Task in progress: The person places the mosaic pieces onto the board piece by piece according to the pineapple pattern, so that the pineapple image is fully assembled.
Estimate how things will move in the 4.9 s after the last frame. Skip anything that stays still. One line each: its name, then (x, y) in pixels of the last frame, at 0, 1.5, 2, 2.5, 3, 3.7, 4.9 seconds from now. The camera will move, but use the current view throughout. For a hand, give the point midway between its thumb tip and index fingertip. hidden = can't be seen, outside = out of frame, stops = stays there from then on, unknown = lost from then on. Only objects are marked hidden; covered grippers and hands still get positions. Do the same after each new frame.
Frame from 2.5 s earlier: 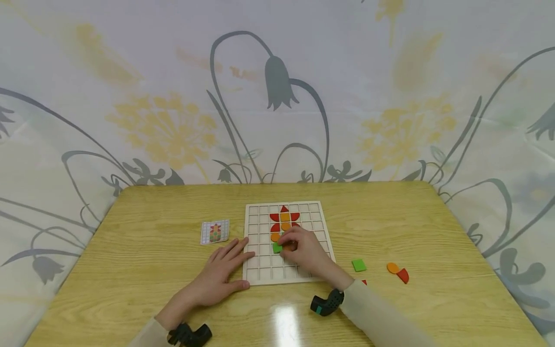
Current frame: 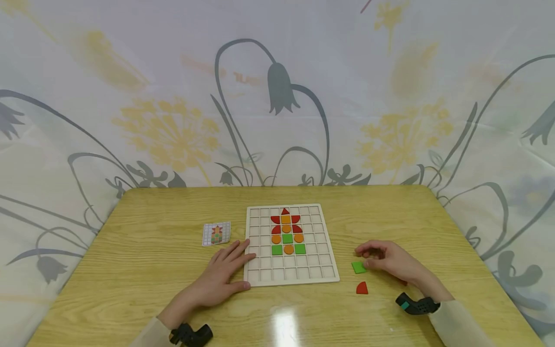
green square tile: (359, 267) (309, 251) (291, 261) stops
right hand: (360, 255) (313, 253) (294, 262) (294, 263) (295, 260) (341, 253) (357, 287)

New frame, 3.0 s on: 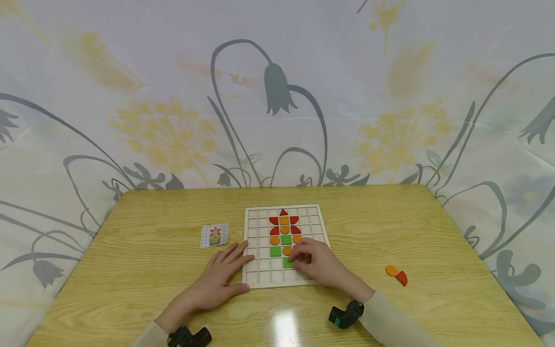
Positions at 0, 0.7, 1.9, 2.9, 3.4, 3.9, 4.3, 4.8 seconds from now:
red quarter-circle tile: (361, 289) (361, 289) (360, 287) (361, 283) (361, 281) (363, 279) (362, 277) (361, 273)
right hand: (294, 261) (340, 253) (356, 288) (355, 285) (354, 283) (356, 281) (355, 279) (357, 272)

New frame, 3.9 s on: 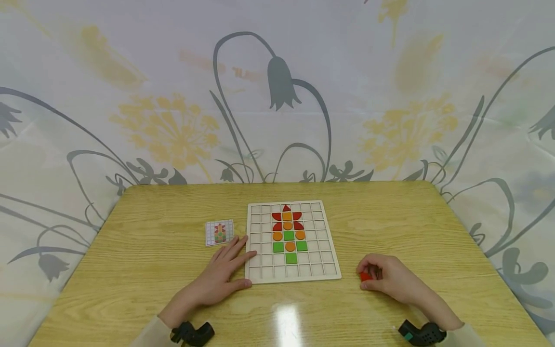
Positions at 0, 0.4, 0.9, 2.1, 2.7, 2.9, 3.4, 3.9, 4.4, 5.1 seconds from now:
red quarter-circle tile: (366, 276) (365, 273) (364, 270) (324, 252) (308, 254) (307, 254) (305, 254) stops
right hand: (359, 278) (358, 276) (360, 269) (324, 251) (309, 251) (308, 251) stops

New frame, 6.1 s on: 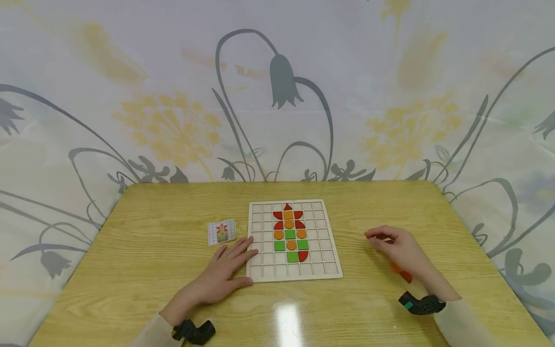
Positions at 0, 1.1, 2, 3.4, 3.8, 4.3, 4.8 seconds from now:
red quarter-circle tile: (407, 277) (407, 273) (405, 274) (387, 250) (353, 251) (316, 251) (289, 253)
right hand: (368, 236) (400, 265) (404, 272) (383, 248) (349, 250) (318, 250) (292, 252)

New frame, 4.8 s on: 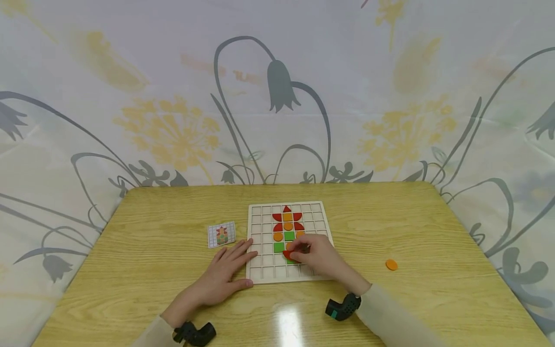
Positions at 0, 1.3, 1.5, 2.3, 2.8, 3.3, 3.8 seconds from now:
right hand: (291, 253) (282, 256) (282, 257) (283, 257) (301, 243) (340, 249) unknown

